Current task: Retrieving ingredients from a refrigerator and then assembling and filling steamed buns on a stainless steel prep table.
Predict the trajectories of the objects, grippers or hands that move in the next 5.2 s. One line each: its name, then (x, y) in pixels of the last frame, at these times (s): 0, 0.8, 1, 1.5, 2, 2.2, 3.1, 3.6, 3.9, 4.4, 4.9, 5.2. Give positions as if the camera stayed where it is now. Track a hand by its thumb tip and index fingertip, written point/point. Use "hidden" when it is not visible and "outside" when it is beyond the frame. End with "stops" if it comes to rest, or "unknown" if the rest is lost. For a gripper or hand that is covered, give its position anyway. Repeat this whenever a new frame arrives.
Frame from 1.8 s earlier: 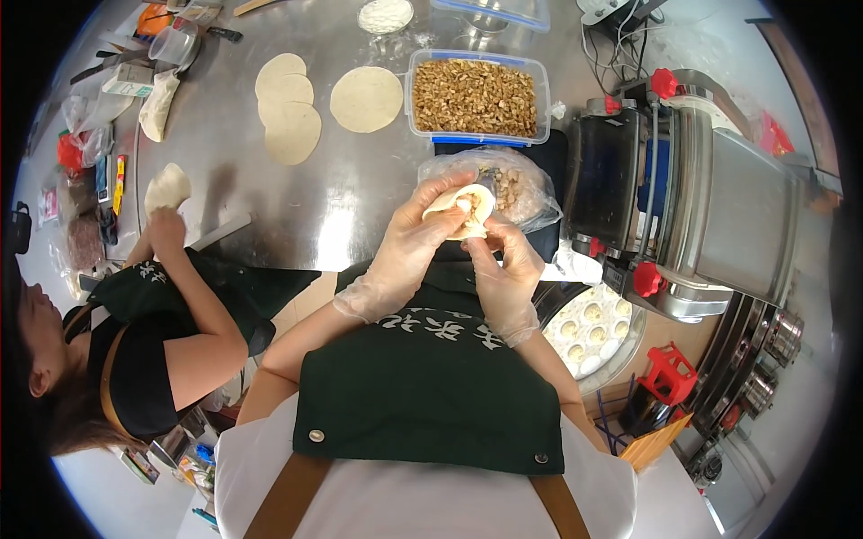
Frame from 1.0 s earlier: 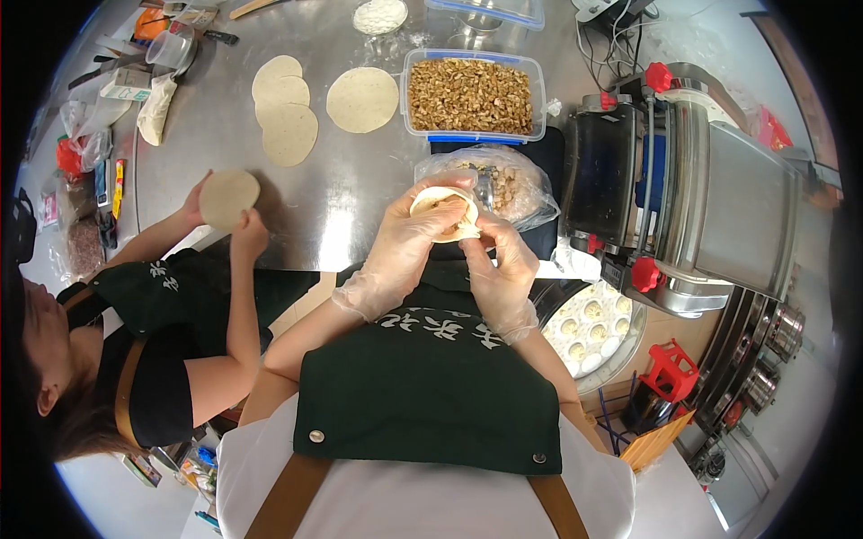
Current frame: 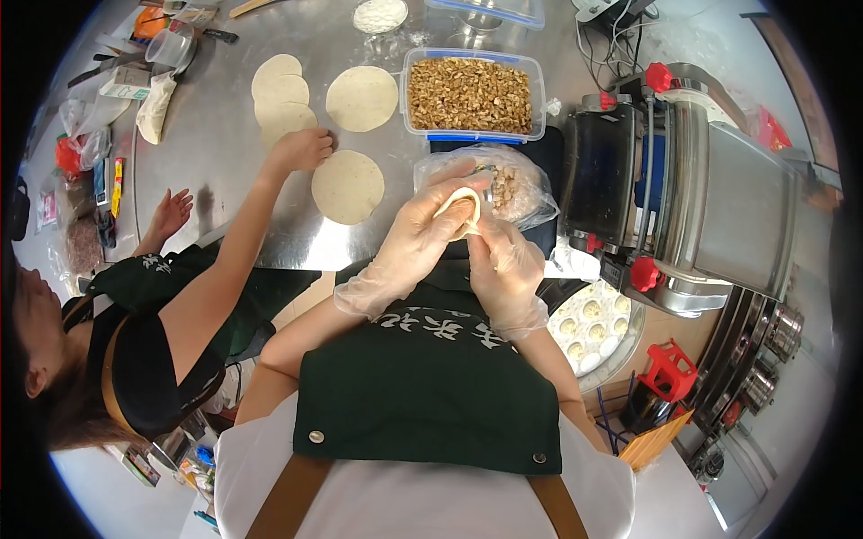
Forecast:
pleated stuffed bun: (460, 213) (477, 197) (474, 205) (476, 210) (478, 202) (483, 214) (490, 237) (506, 279) (517, 253) (527, 284) (520, 280) (450, 324)
left hand: (471, 208)/(483, 185) (475, 202)/(488, 167) (480, 202)/(487, 168) (485, 211)/(501, 173) (482, 211)/(497, 181) (501, 221)/(500, 162) (490, 170)/(518, 200) (550, 219)/(556, 265) (524, 175)/(559, 224) (553, 204)/(569, 250) (474, 252)/(533, 231) (451, 269)/(486, 304)
right hand: (476, 230)/(483, 210) (479, 228)/(489, 215) (476, 222)/(491, 208) (483, 222)/(494, 213) (483, 223)/(494, 206) (485, 223)/(498, 210) (509, 262)/(519, 249) (520, 308)/(518, 303) (531, 276)/(539, 256) (541, 297)/(551, 287) (529, 287)/(551, 274) (458, 342)/(460, 330)

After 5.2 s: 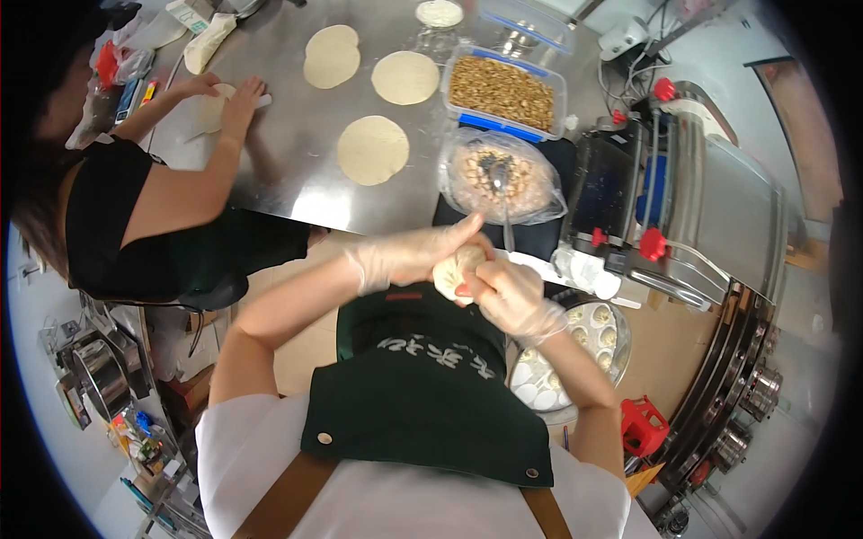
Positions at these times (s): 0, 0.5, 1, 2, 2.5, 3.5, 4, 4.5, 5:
pleated stuffed bun: (458, 272) (397, 211) (399, 208) (396, 206) (400, 210) (401, 209) (404, 208) (400, 206) (398, 203)
left hand: (471, 208)/(495, 263) (358, 201)/(376, 180) (381, 212)/(391, 180) (386, 220)/(394, 189) (376, 219)/(389, 188) (369, 213)/(379, 187) (377, 214)/(385, 189) (395, 222)/(397, 189) (385, 204)/(388, 182)
right hand: (463, 296)/(470, 275) (390, 234)/(418, 193) (419, 226)/(436, 195) (419, 224)/(436, 186) (429, 226)/(432, 193) (410, 235)/(420, 211) (406, 217)/(410, 210) (422, 224)/(436, 188) (433, 227)/(437, 188)

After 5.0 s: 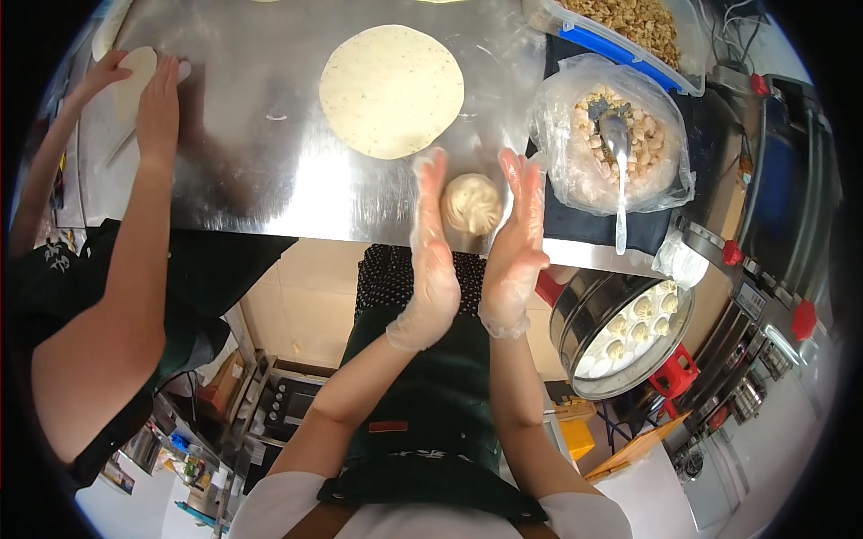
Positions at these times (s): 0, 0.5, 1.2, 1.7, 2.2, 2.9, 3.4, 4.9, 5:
pleated stuffed bun: (472, 205) (478, 209) (510, 274) (621, 369) (649, 353) (648, 349) (648, 349) hidden hidden
left hand: (461, 238)/(436, 151) (455, 225)/(449, 145) (485, 291)/(485, 230) (631, 378)/(623, 347) (662, 347)/(654, 336) (662, 347)/(657, 332) (595, 366)/(595, 359) (354, 76)/(343, 73) (364, 84)/(353, 80)
right hand: (554, 269)/(530, 161) (549, 259)/(527, 160) (567, 327)/(554, 248) (629, 391)/(622, 359) (652, 372)/(650, 350) (641, 349)/(647, 354) (621, 366)/(634, 370) (427, 64)/(439, 42) (419, 56)/(420, 26)

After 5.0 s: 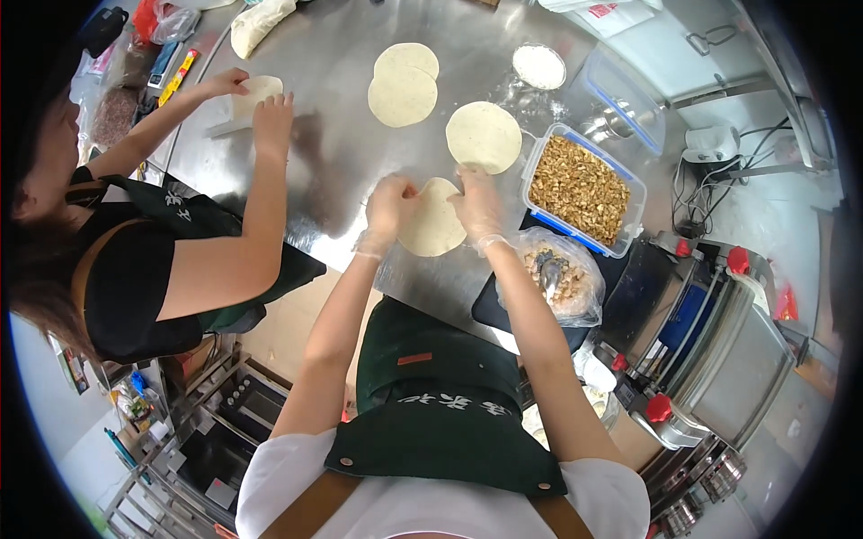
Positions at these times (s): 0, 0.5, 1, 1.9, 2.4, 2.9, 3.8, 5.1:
round dough wrapper: (433, 217) (430, 232) (434, 230) (491, 254) (523, 207) (565, 189) (554, 183) (544, 235)
handful of chopped brown filling: hidden hidden hidden hidden hidden (565, 191) (542, 183) (524, 222)
left hand: (421, 201)/(416, 195) (422, 225)/(419, 213) (436, 224)/(439, 211) (476, 213)/(509, 206) (507, 179)/(530, 176) (570, 164)/(581, 168) (575, 193)/(563, 167) (557, 220)/(552, 197)
right hand: (457, 196)/(465, 176) (455, 228)/(448, 221) (468, 252)/(464, 238) (586, 229)/(603, 213) (569, 188)/(578, 179) (558, 199)/(565, 182) (579, 199)/(584, 187) (537, 329)/(548, 325)

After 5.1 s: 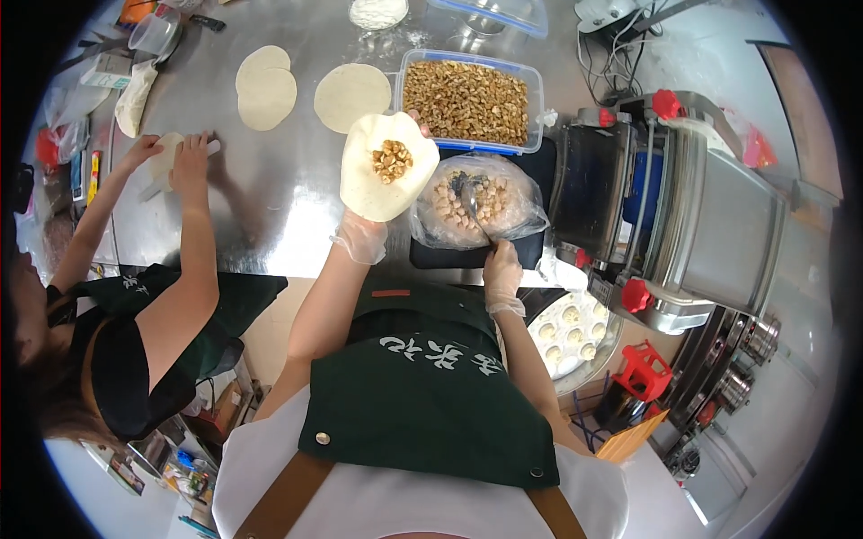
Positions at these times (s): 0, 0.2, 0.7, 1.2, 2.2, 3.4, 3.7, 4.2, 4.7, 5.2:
round dough wrapper: (387, 166) (387, 185) (367, 208) (380, 221) (394, 229) (477, 207) (472, 205) (466, 200) (413, 203) (391, 211)
metal spoon: (479, 218) (488, 215) (470, 236) (508, 222) (482, 218) (504, 227) (508, 228) (489, 244) (507, 219) (481, 218)
handful of chopped brown filling: (391, 160) (391, 180) (370, 203) (384, 218) (399, 226) hidden hidden hidden hidden hidden
left hand: (421, 142)/(411, 123) (425, 173)/(412, 149) (398, 187)/(390, 170) (420, 212)/(403, 190) (432, 226)/(424, 204) (474, 166)/(499, 177) (471, 168)/(491, 176) (469, 166)/(491, 172) (408, 167)/(431, 166) (385, 175)/(413, 175)
right hand: (489, 252)/(499, 245) (496, 243)/(497, 233) (487, 256)/(485, 250) (507, 245)/(510, 222) (484, 243)/(479, 223) (494, 283)/(504, 249) (501, 288)/(506, 256) (508, 295)/(500, 266) (507, 251)/(506, 221) (493, 246)/(484, 224)

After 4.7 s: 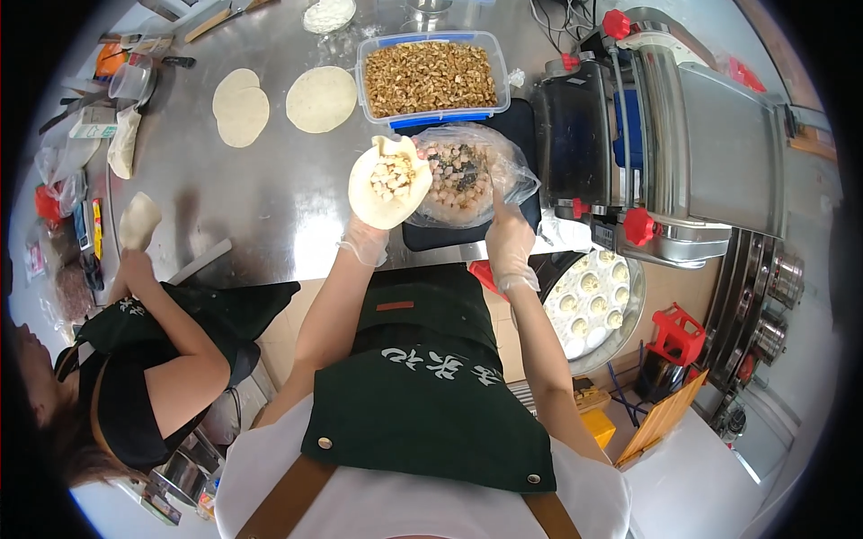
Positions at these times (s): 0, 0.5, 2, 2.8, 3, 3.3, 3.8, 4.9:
round dough wrapper: (390, 182) (371, 195) (440, 169) (384, 171) (375, 174) (373, 175) (437, 166) (424, 159)
metal spoon: (492, 183) (469, 189) (517, 191) (485, 182) (464, 197) (463, 196) (483, 178) (484, 183)
left hand: (378, 148)/(400, 142) (359, 161)/(386, 156) (423, 136)/(447, 129) (362, 134)/(394, 126) (353, 137)/(384, 129) (353, 140)/(383, 132) (421, 132)/(442, 128) (409, 127)/(432, 121)
right hand: (503, 219)/(496, 188) (488, 217)/(476, 197) (515, 243)/(514, 208) (495, 223)/(493, 199) (473, 221)/(471, 200) (469, 226)/(466, 208) (476, 239)/(482, 204) (483, 208)/(493, 191)

